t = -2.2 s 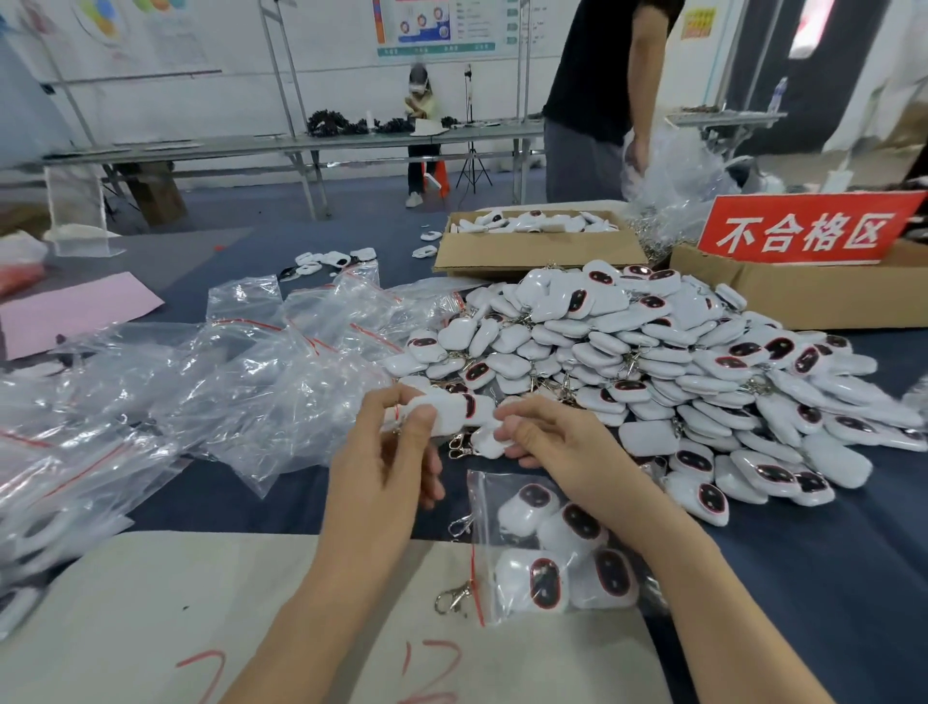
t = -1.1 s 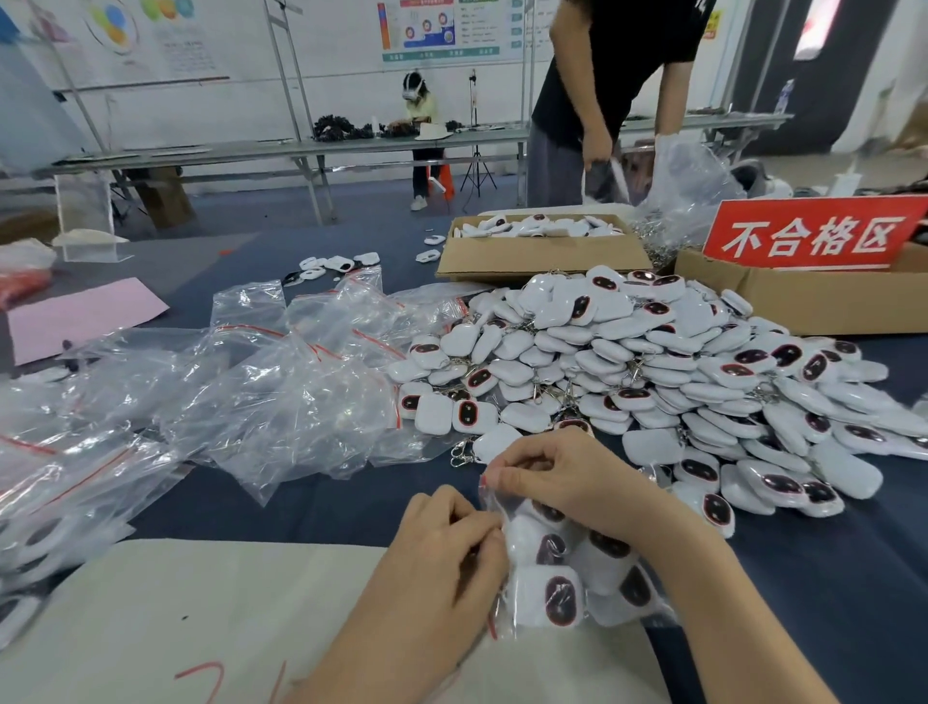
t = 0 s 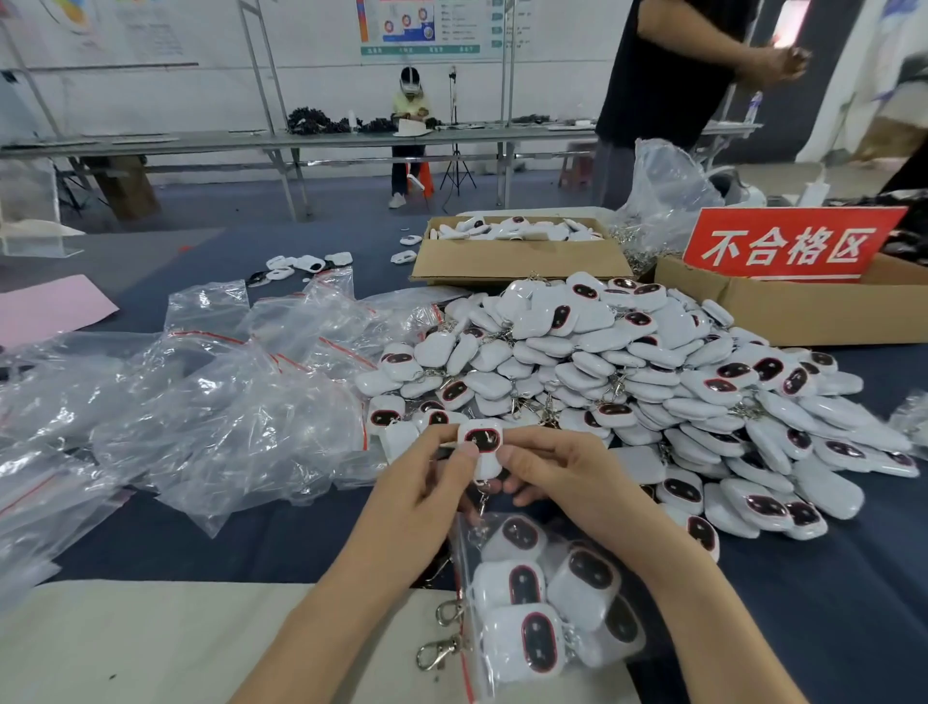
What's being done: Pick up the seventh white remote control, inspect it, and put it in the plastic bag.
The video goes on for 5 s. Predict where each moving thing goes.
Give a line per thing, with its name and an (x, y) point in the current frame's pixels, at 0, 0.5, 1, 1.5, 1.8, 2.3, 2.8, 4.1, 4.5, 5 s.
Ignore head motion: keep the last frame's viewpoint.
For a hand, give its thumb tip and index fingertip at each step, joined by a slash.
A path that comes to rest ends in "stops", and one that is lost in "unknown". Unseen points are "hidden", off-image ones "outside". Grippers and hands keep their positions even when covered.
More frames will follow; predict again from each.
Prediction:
white remote control keychain: (481, 447) (478, 460) (487, 460) (487, 459) (483, 461) (484, 451) (495, 462) (487, 452) (485, 461) (484, 446)
left hand: (472, 444)/(489, 443) (478, 453)/(488, 465) (483, 457)/(499, 461) (490, 473)/(505, 444) (486, 475)/(499, 445) (479, 464)/(486, 451) (491, 471)/(491, 465) (469, 450)/(476, 434) (481, 472)/(492, 460) (478, 465)/(473, 423)
right hand: (499, 455)/(482, 443) (494, 472)/(478, 434) (500, 461)/(486, 431) (502, 456)/(487, 432) (496, 461)/(484, 439) (494, 461)/(482, 426) (503, 462)/(493, 453) (485, 458)/(472, 415) (486, 472)/(487, 452) (491, 455)/(489, 418)

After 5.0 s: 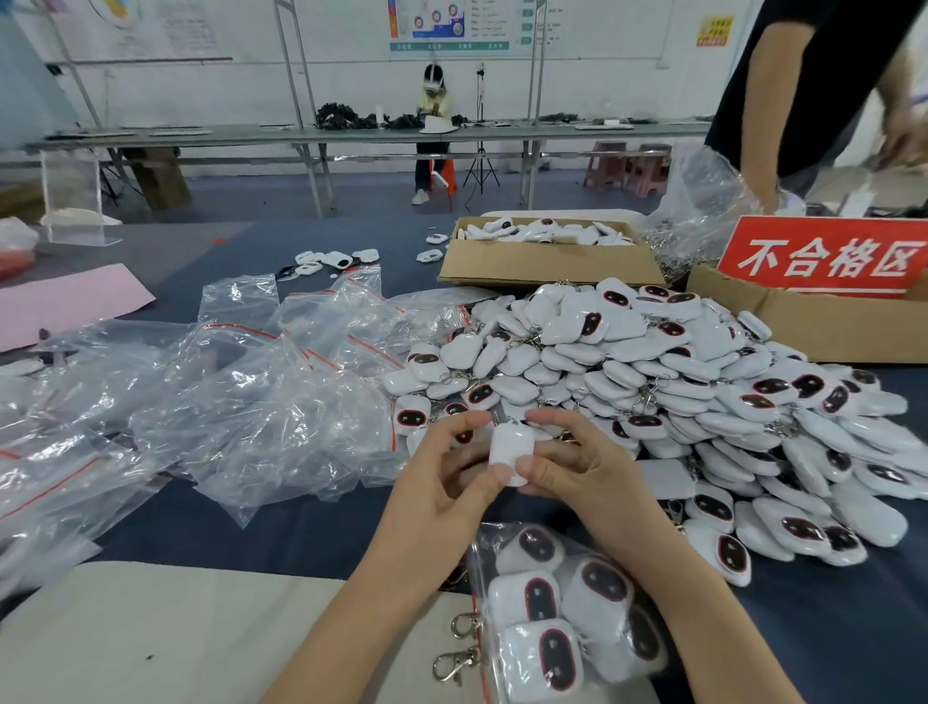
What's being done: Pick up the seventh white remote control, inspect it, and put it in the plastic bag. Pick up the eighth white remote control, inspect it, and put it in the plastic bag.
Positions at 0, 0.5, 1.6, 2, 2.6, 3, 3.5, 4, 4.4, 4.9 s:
white remote control keychain: (512, 451) (506, 471) (418, 483) (423, 493) (438, 557) (468, 545) (505, 525) (510, 548) stops
clear zip bag of remotes: (568, 611) (568, 611) (568, 611) (568, 611) (569, 623) (563, 607) (568, 591) (561, 576) stops
left hand: (506, 470)/(502, 428) (503, 460)/(505, 464) (393, 499)/(410, 474) (415, 490)/(408, 459) (425, 533)/(448, 535) (451, 533)/(466, 532) (489, 530)/(480, 520) (433, 507)/(474, 506) (415, 488)/(448, 478) (458, 449)/(428, 410)
right hand: (520, 461)/(517, 424) (517, 467)/(513, 456) (615, 386)/(608, 350) (570, 414)/(551, 391) (484, 529)/(472, 502) (489, 505)/(475, 482) (502, 467)/(481, 463) (575, 403)/(545, 402) (574, 425)/(558, 403) (555, 455)/(533, 434)

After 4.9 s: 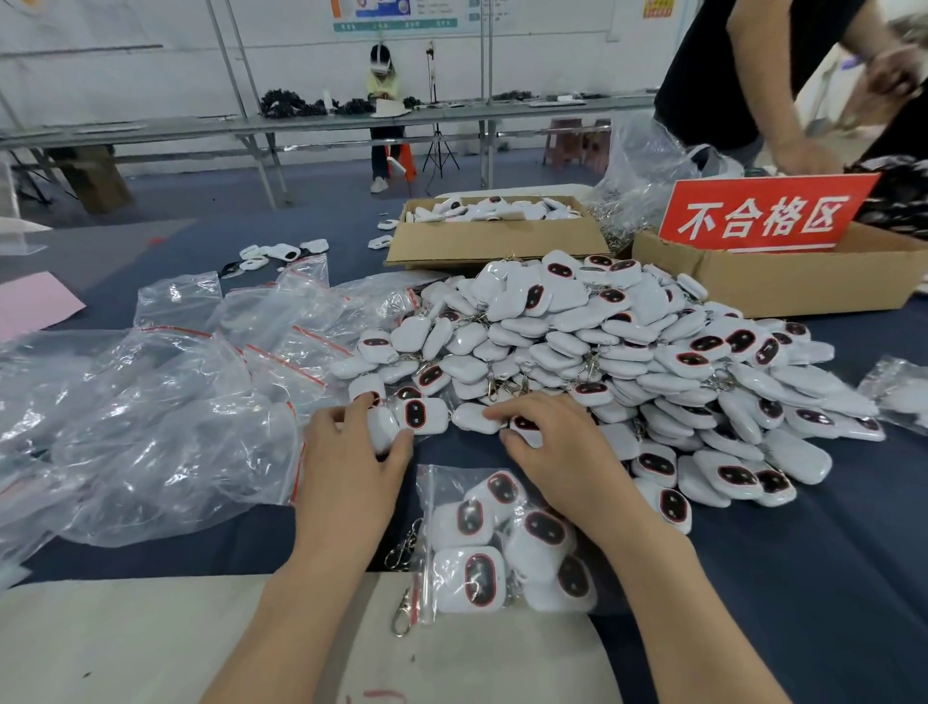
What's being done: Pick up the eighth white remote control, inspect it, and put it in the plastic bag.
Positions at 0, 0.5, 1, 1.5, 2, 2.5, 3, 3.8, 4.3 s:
white remote control keychain: (381, 428) (448, 423) (460, 410) (453, 424) (454, 428) (458, 427) (459, 427) (457, 430) (453, 413)
left hand: (408, 432)/(376, 396) (422, 442)/(458, 418) (442, 410)/(465, 403) (452, 429)/(462, 423) (453, 427)/(458, 432) (456, 425)/(467, 421) (457, 429)/(471, 420) (461, 443)/(464, 425) (451, 419)/(452, 400)
right hand: (504, 429)/(481, 410) (490, 389)/(477, 372) (472, 416)/(465, 393) (464, 426)/(452, 411) (465, 426)/(454, 415) (468, 420)/(458, 412) (469, 420)/(459, 412) (464, 424)/(460, 415) (461, 420)/(456, 390)

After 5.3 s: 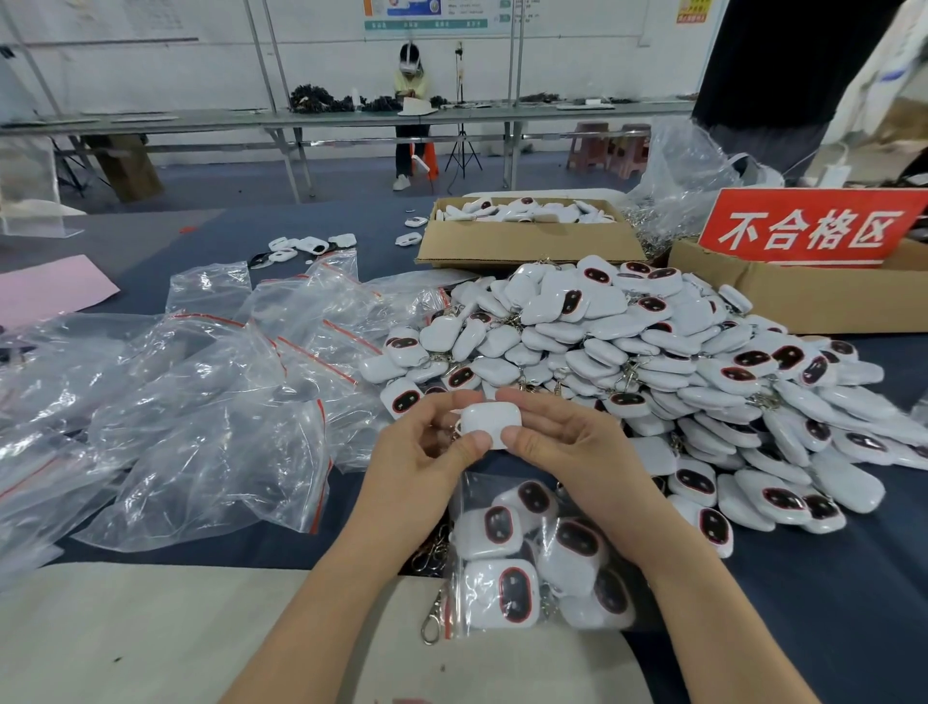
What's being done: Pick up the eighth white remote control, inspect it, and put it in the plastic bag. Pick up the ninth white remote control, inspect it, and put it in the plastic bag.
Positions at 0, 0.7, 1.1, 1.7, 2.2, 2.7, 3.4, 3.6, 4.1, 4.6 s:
white remote control keychain: (490, 424) (495, 430) (476, 430) (485, 439) (493, 443) (441, 408) (419, 502) (436, 499) (489, 496) (514, 502)
clear zip bag of remotes: (542, 556) (542, 556) (542, 556) (542, 556) (542, 556) (542, 556) (539, 559) (537, 562) (541, 561) (556, 570)
left hand: (486, 434)/(485, 394) (486, 435)/(489, 409) (469, 399)/(471, 394) (482, 424)/(484, 395) (487, 427)/(490, 419) (413, 391)/(430, 398) (400, 509)/(414, 487) (416, 506)/(432, 484) (467, 520)/(472, 497) (494, 516)/(467, 557)
right hand: (505, 433)/(500, 392) (517, 428)/(503, 405) (496, 447)/(489, 415) (484, 446)/(489, 419) (493, 437)/(501, 432) (517, 401)/(495, 393) (467, 457)/(455, 457) (465, 473)/(447, 459) (468, 467)/(451, 449) (474, 476)/(445, 459)

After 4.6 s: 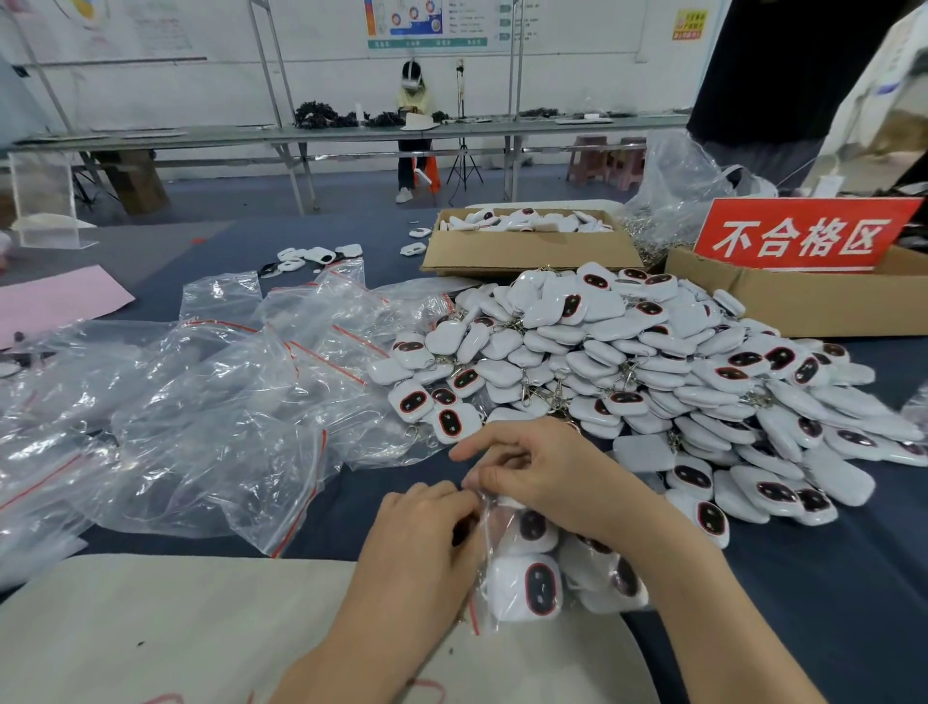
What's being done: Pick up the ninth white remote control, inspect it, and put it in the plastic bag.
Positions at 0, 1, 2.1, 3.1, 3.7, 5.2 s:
white remote control keychain: (455, 422) (458, 422) (503, 424) (507, 421) (505, 414) (511, 423)
left hand: (499, 509)/(473, 547) (466, 433)/(443, 402) (495, 413)/(511, 413) (515, 433)/(526, 403) (495, 415)/(501, 399) (497, 419)/(505, 397)
right hand: (479, 471)/(452, 454) (546, 404)/(527, 395) (515, 417)/(506, 405) (518, 412)/(517, 403) (523, 406)/(514, 392) (531, 417)/(519, 397)

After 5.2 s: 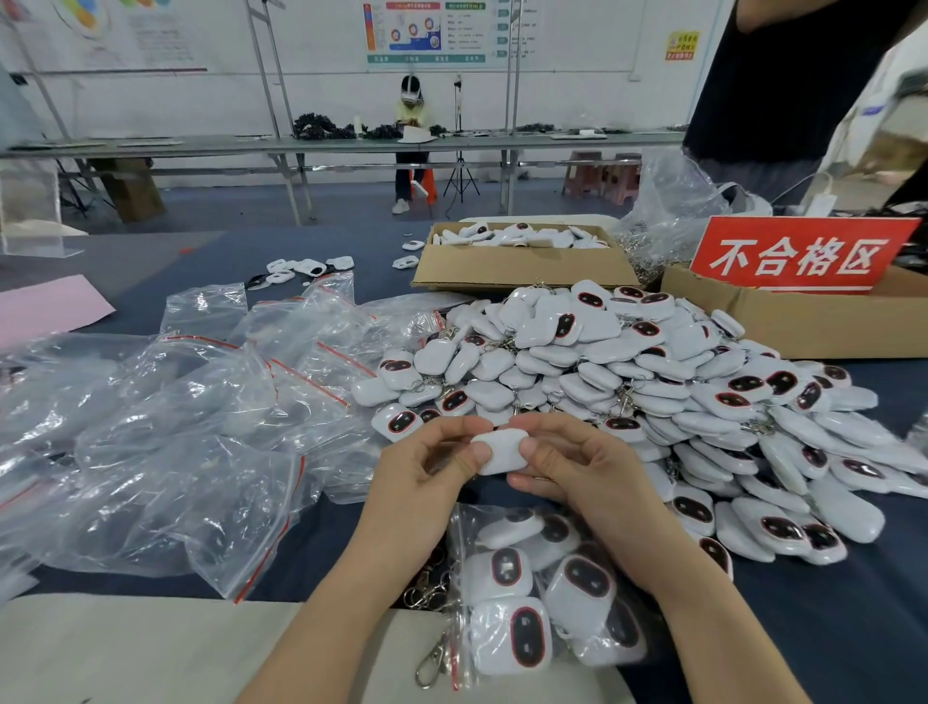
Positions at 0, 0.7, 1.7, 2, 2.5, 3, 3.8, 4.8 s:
white remote control keychain: (500, 451) (485, 452) (499, 448) (502, 442) (496, 436) (502, 450) (387, 419) (467, 547)
left hand: (485, 447)/(494, 425) (464, 434)/(467, 420) (491, 448)/(495, 436) (492, 441)/(502, 426) (477, 438)/(495, 410) (477, 458)/(493, 441) (389, 405)/(419, 402) (446, 528)/(463, 546)
right hand: (522, 445)/(509, 424) (500, 458)/(493, 426) (500, 461)/(504, 439) (499, 462)/(508, 449) (533, 416)/(502, 414) (497, 472)/(500, 435) (561, 401)/(534, 382) (458, 496)/(435, 472)

